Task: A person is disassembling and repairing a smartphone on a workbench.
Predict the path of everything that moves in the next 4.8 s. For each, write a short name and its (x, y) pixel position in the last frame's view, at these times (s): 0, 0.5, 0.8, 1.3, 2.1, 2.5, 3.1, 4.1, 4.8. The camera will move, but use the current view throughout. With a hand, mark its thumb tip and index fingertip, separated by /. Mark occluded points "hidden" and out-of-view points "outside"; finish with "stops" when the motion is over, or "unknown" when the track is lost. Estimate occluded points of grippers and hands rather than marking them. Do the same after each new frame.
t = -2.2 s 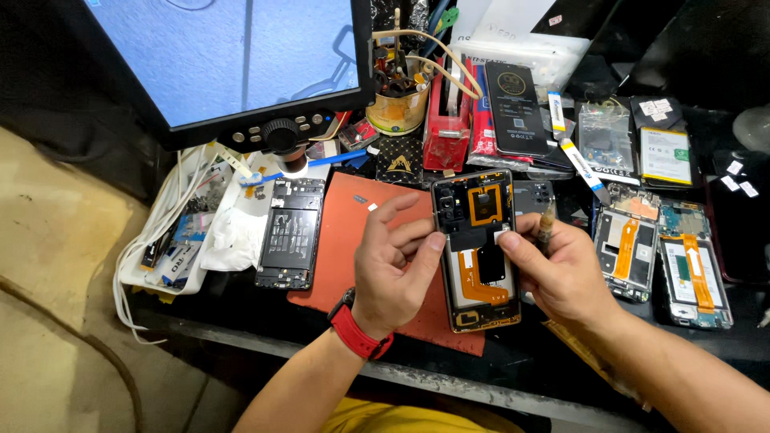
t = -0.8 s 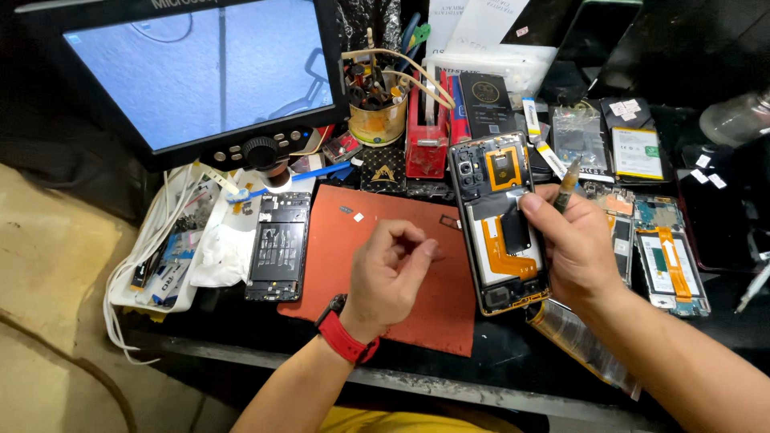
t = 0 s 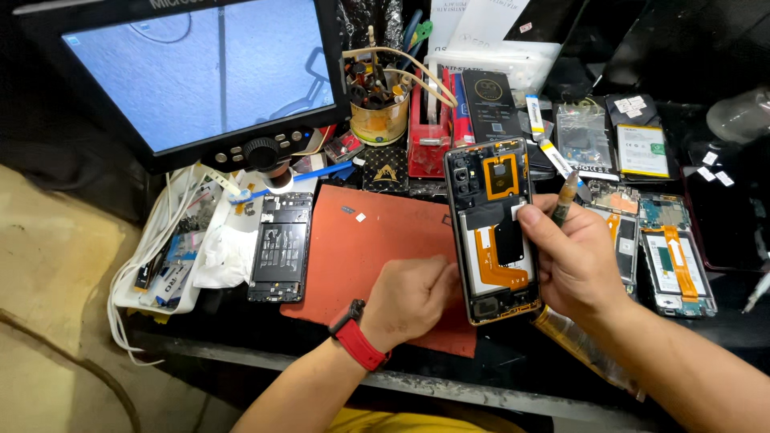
opened smartphone with orange flex cables: (492, 231) (484, 236) (441, 237) (440, 242) (449, 231) (449, 231) (450, 232) (439, 248) (433, 244)
slim pen-shaped hand tool: (561, 208) (551, 216) (501, 221) (487, 247) (490, 250) (495, 252) (493, 248) (483, 261) (474, 256)
left hand: (454, 264)/(441, 287) (436, 244)/(463, 258) (435, 242)/(450, 202) (424, 243)/(460, 213) (431, 248)/(462, 226) (435, 247)/(464, 216) (439, 249)/(463, 215) (436, 245)/(441, 244) (419, 237)/(431, 243)
right hand: (517, 207)/(511, 210) (508, 215)/(501, 217) (477, 225)/(470, 217) (483, 253)/(482, 240) (499, 263)/(490, 229) (493, 272)/(488, 221) (497, 262)/(490, 220) (478, 268)/(468, 249) (473, 267)/(464, 247)

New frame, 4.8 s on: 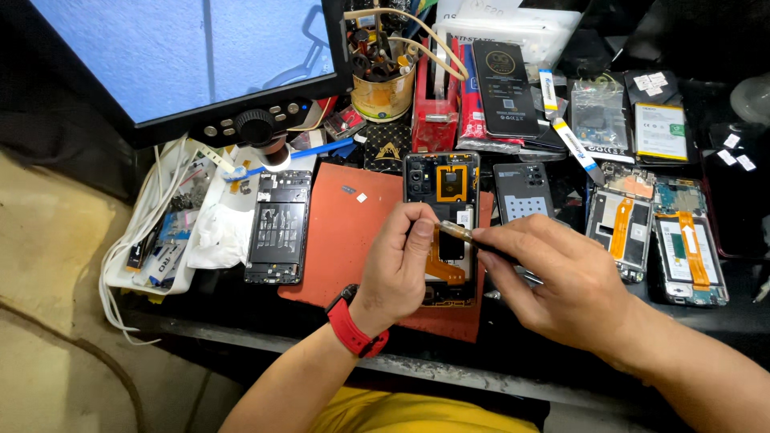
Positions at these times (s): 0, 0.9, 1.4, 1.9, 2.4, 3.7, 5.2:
opened smartphone with orange flex cables: (440, 230) (385, 183) (380, 181) (388, 181) (393, 184) (399, 185) (400, 193)
slim pen-shaped hand tool: (485, 244) (483, 257) (479, 260) (477, 260) (481, 261) (476, 262) (525, 260)
left hand: (426, 222)/(437, 228) (370, 211)/(363, 157) (368, 211)/(357, 157) (387, 226)/(372, 167) (393, 230)/(384, 172) (394, 230)/(390, 170) (384, 229)/(348, 175)
right hand: (484, 256)/(475, 234) (484, 267)/(468, 256) (472, 268)/(467, 254) (473, 267)/(462, 253) (469, 272)/(456, 237) (469, 270)/(453, 236) (526, 255)/(506, 250)

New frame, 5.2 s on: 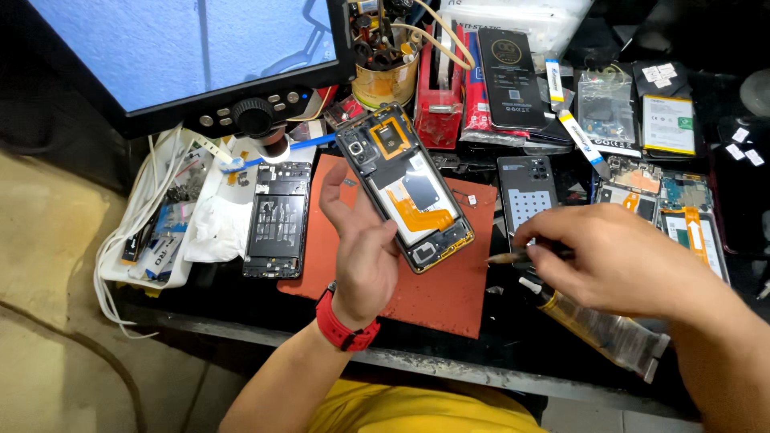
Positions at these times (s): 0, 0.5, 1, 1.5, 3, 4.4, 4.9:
opened smartphone with orange flex cables: (403, 186) (406, 182) (397, 173) (394, 172) (393, 173) (421, 199) (420, 218)
slim pen-shaped hand tool: (529, 255) (455, 258) (466, 262) stops
small SIM card tray: (464, 198) (464, 198) (464, 198) (464, 198) (461, 199) hidden (529, 156)
left hand: (387, 223)/(349, 167) (391, 215)/(376, 149) (381, 218)/(364, 144) (383, 237)/(358, 147) (380, 237)/(357, 147) (382, 202)/(424, 163) (384, 228)/(434, 197)
right hand: (531, 251)/(511, 245) (454, 269)/(453, 250) (484, 197)/(478, 189) (473, 204)/(473, 197) (480, 201)/(480, 200) (480, 202)/(456, 193) (535, 170)/(525, 137)

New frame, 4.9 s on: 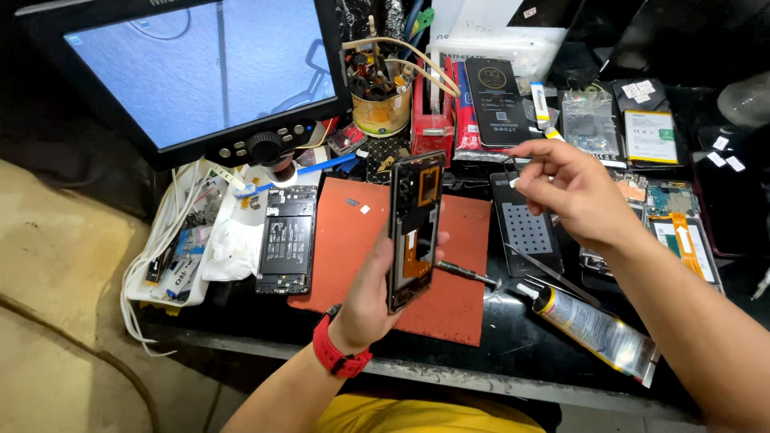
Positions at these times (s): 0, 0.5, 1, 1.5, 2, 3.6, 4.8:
opened smartphone with orange flex cables: (415, 231) (447, 248) (434, 281) (423, 281) (414, 274) (386, 192) (382, 196)
small SIM card tray: (511, 172) (546, 173) (506, 239) (498, 247) (490, 244) hidden hidden
left hand: (383, 241)/(428, 212) (447, 293)/(450, 228) (455, 297)/(468, 283) (442, 296)/(455, 282) (435, 292)/(453, 277) (367, 203)/(395, 175) (356, 203)/(388, 173)
right hand: (522, 185)/(511, 155) (550, 189)/(553, 152) (514, 254)/(510, 222) (508, 263)/(506, 232) (492, 251)/(494, 237) (692, 239)/outside (661, 215)/(703, 164)

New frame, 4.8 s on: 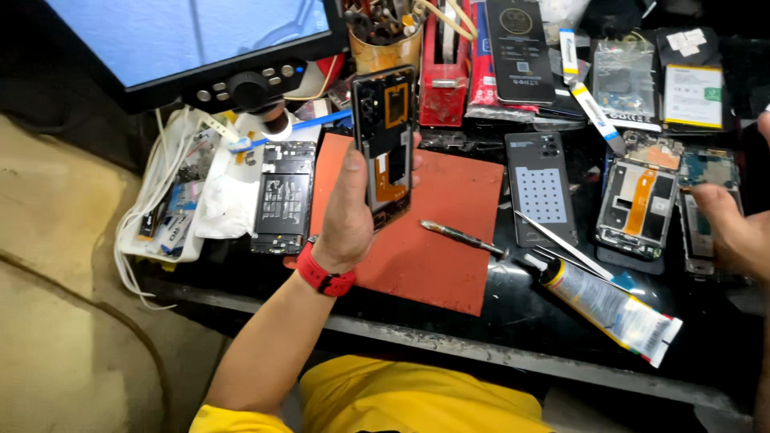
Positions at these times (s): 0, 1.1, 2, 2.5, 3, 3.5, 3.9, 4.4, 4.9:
opened smartphone with orange flex cables: (385, 149) (387, 154) (437, 175) (394, 168) (393, 177) stops
black phone back cover with dotted gray pad: (540, 190) (540, 190) (540, 190) (540, 190) (540, 190) (537, 188) (542, 185) (557, 157) (534, 193)
metal tweezers: (563, 244) (563, 244) (563, 244) (563, 244) (570, 228) (589, 237) stops
left hand: (355, 155)/(393, 123) (353, 160)/(400, 127) (451, 223)/(416, 162) (418, 183)/(390, 141) (418, 189)/(393, 152) (419, 190)/(389, 152) (404, 174)/(388, 148) (450, 179)/(456, 169) (485, 166)/(473, 189)

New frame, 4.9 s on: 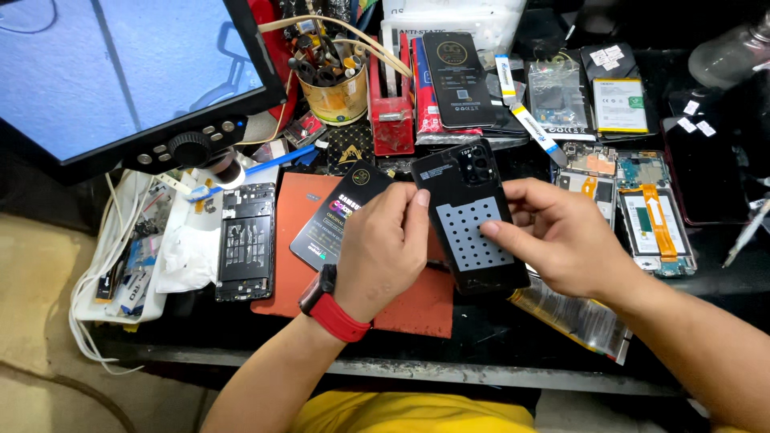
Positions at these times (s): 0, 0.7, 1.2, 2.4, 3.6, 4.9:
black phone back cover with dotted gray pad: (470, 218) (470, 233) (461, 255) (468, 301) (493, 196) (484, 228)
left hand: (423, 197)/(416, 219) (378, 214)/(383, 219) (400, 215)/(389, 244) (406, 215)/(399, 241) (423, 210)/(420, 220) (438, 249)/(428, 255)
right hand: (487, 231)/(479, 201) (485, 239)/(474, 209) (477, 264)/(465, 235) (473, 292)/(452, 281) (602, 184)/(505, 171) (493, 243)/(483, 247)

